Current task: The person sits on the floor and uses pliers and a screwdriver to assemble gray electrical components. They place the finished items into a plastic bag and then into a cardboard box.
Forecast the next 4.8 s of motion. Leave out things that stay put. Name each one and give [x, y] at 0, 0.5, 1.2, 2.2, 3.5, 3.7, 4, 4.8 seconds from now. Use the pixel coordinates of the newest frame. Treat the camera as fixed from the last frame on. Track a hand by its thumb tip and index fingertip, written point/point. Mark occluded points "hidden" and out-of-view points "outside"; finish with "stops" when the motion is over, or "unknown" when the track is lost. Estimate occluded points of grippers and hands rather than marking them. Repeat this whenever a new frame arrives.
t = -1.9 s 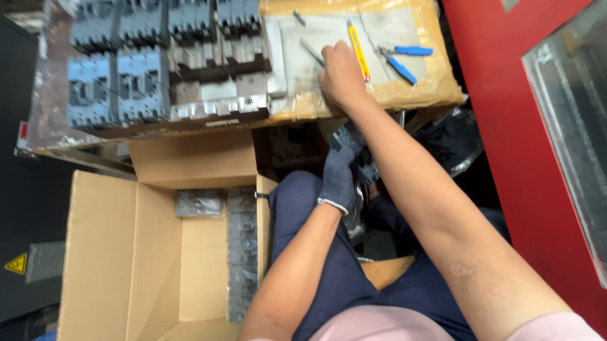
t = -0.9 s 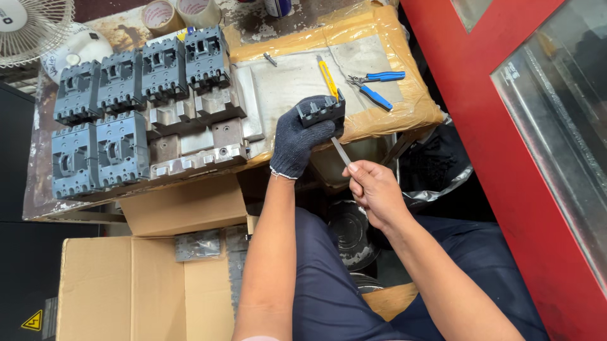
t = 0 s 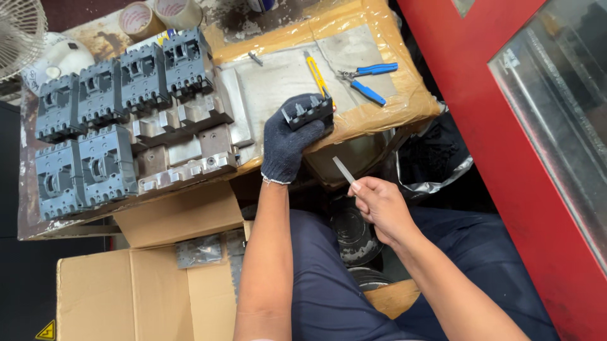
flat metal file with tan handle: [353, 183] [328, 143] [425, 148] [338, 159] [336, 159] [324, 143] [345, 170] [309, 92]
yellow utility knife: [317, 76] [317, 76] [317, 76] [317, 76] [317, 76] [317, 76] [317, 76] [305, 73]
gray plastic breaker housing: [308, 112] [311, 110] [391, 204] [300, 107] [304, 109] [303, 110] [299, 103] [368, 190]
left hand: [321, 127]/[318, 101] [322, 125]/[320, 101] [382, 213]/[358, 165] [310, 119]/[305, 93] [314, 122]/[307, 93] [312, 122]/[305, 92] [312, 117]/[297, 87] [382, 200]/[373, 194]
right hand: [352, 181]/[348, 192] [325, 143]/[323, 153] [423, 162]/[417, 166] [340, 163]/[337, 177] [338, 164]/[335, 177] [322, 144]/[320, 157] [343, 173]/[343, 186] [308, 91]/[310, 81]

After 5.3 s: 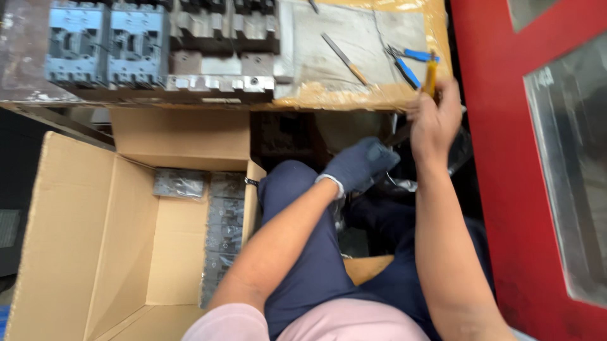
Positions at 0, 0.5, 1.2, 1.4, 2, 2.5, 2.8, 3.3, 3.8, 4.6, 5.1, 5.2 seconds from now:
yellow utility knife: [430, 81] [458, 224] [399, 242] [397, 240] [387, 247] [386, 248] [380, 241] [407, 227] [404, 221] [414, 220] [406, 234] [404, 228]
gray plastic breaker housing: [382, 159] [410, 217] [374, 198] [376, 198] [372, 193] [373, 190] [369, 188] [364, 187] [364, 186] [377, 191] [388, 198] [390, 199]
left hand: [389, 164]/[387, 155] [391, 180]/[411, 183] [362, 178]/[384, 182] [365, 179]/[386, 184] [366, 179]/[379, 175] [365, 184]/[382, 168] [361, 183]/[378, 165] [345, 170]/[369, 163] [349, 172]/[368, 164] [360, 182]/[384, 161] [378, 195]/[391, 164] [383, 199]/[392, 165]
right hand: [421, 96]/[425, 90] [424, 224]/[433, 210] [393, 241]/[393, 239] [391, 240]/[392, 239] [378, 252]/[375, 248] [374, 248]/[378, 242] [372, 246]/[379, 245] [399, 231]/[404, 216] [397, 226]/[401, 213] [409, 223]/[399, 214] [398, 241]/[402, 240] [394, 234]/[402, 241]

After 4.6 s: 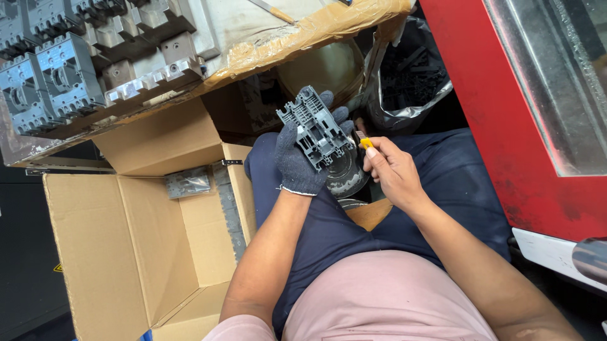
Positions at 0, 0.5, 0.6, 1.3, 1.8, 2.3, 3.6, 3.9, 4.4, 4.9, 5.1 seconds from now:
yellow utility knife: [367, 145] [350, 162] [348, 156] [363, 141] [402, 130] [353, 173] [347, 184] [361, 164] [358, 162] [362, 164] [358, 167]
gray plastic breaker housing: [315, 128] [326, 130] [327, 131] [324, 134] [349, 172] [321, 134] stops
left hand: [289, 124]/[315, 94] [306, 131]/[323, 95] [312, 133]/[323, 95] [297, 129]/[320, 93] [336, 137]/[371, 142] [297, 119]/[324, 97] [300, 121]/[325, 99] [298, 122]/[324, 101] [302, 126]/[319, 102] [302, 126]/[320, 100] [304, 125]/[325, 100]
right hand: [369, 150]/[360, 145] [354, 172]/[360, 170] [351, 166]/[363, 171] [361, 157]/[367, 148] [375, 160]/[378, 128] [357, 179]/[356, 173] [354, 189]/[349, 178] [366, 173]/[357, 154] [365, 170]/[354, 151] [364, 167]/[356, 159] [360, 169]/[354, 159]

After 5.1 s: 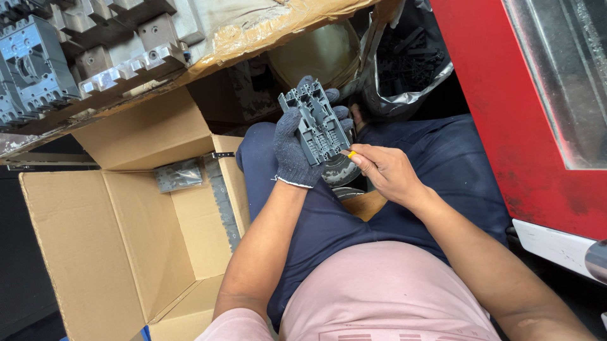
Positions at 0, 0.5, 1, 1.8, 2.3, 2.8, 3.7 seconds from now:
yellow utility knife: [352, 155] [352, 157] [348, 162] [350, 158] [373, 148] [388, 144] [348, 152]
gray plastic breaker housing: [315, 122] [318, 125] [318, 125] [318, 125] [319, 121] [323, 117] [325, 130]
left hand: [296, 113]/[317, 86] [298, 114]/[322, 87] [302, 114]/[316, 88] [302, 112]/[319, 87] [291, 117]/[312, 67] [294, 120]/[314, 57] [297, 129]/[322, 72]
right hand: [354, 157]/[348, 147] [354, 159]/[349, 148] [350, 162]/[339, 163] [351, 162]/[343, 159] [356, 152]/[355, 140] [377, 151]/[372, 130] [351, 162]/[357, 155]

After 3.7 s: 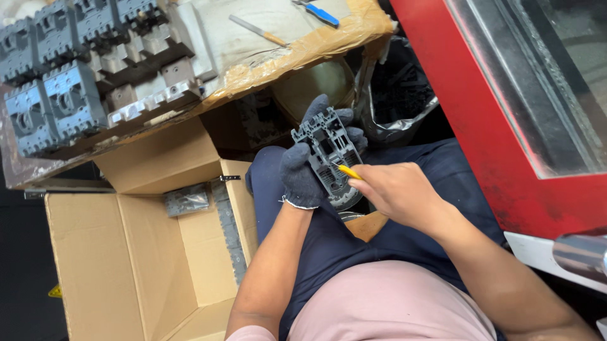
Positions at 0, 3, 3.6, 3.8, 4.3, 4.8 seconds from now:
yellow utility knife: [350, 172] [329, 156] [226, 17] [337, 3] stops
gray plastic breaker housing: [329, 152] [107, 59] stops
gray plastic breaker housing: [139, 10] hidden [292, 115] [306, 148] [314, 131] [323, 114]
right hand: [353, 182]/[359, 175] [359, 169]/[358, 159] [341, 34]/[334, 30] [334, 21]/[326, 18] [318, 90]/[320, 79] [338, 80]/[338, 76]

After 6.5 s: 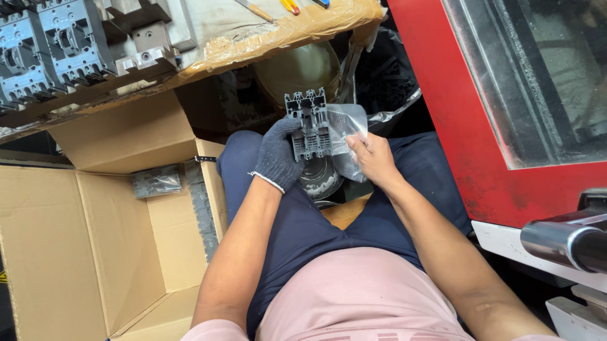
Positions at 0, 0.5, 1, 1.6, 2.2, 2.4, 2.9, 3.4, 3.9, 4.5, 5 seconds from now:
gray plastic breaker housing: [308, 124] [320, 143] [313, 128] [346, 170] [327, 136] [324, 132] [320, 126] [325, 129] [332, 107] [314, 124] [319, 126]
clear plastic bag: [347, 138] [348, 140] [349, 136] [380, 116] [372, 106] [369, 106] [359, 112] [358, 112] [342, 109] [320, 105] [329, 107]
left hand: [299, 122]/[307, 114] [311, 134]/[317, 128] [305, 119]/[310, 115] [328, 162]/[339, 154] [314, 138]/[320, 125] [315, 138]/[314, 117] [308, 130]/[313, 113] [315, 129]/[322, 109] [320, 104]/[319, 89] [307, 132]/[300, 96] [323, 127]/[301, 98]
right hand: [349, 139]/[349, 148] [355, 132]/[354, 142] [366, 123]/[356, 129] [398, 107]/[386, 116] [384, 112]/[372, 117] [381, 112]/[369, 114] [366, 119]/[356, 114] [365, 117]/[353, 113] [360, 97]/[345, 104] [331, 120]/[344, 96] [336, 126]/[342, 131]

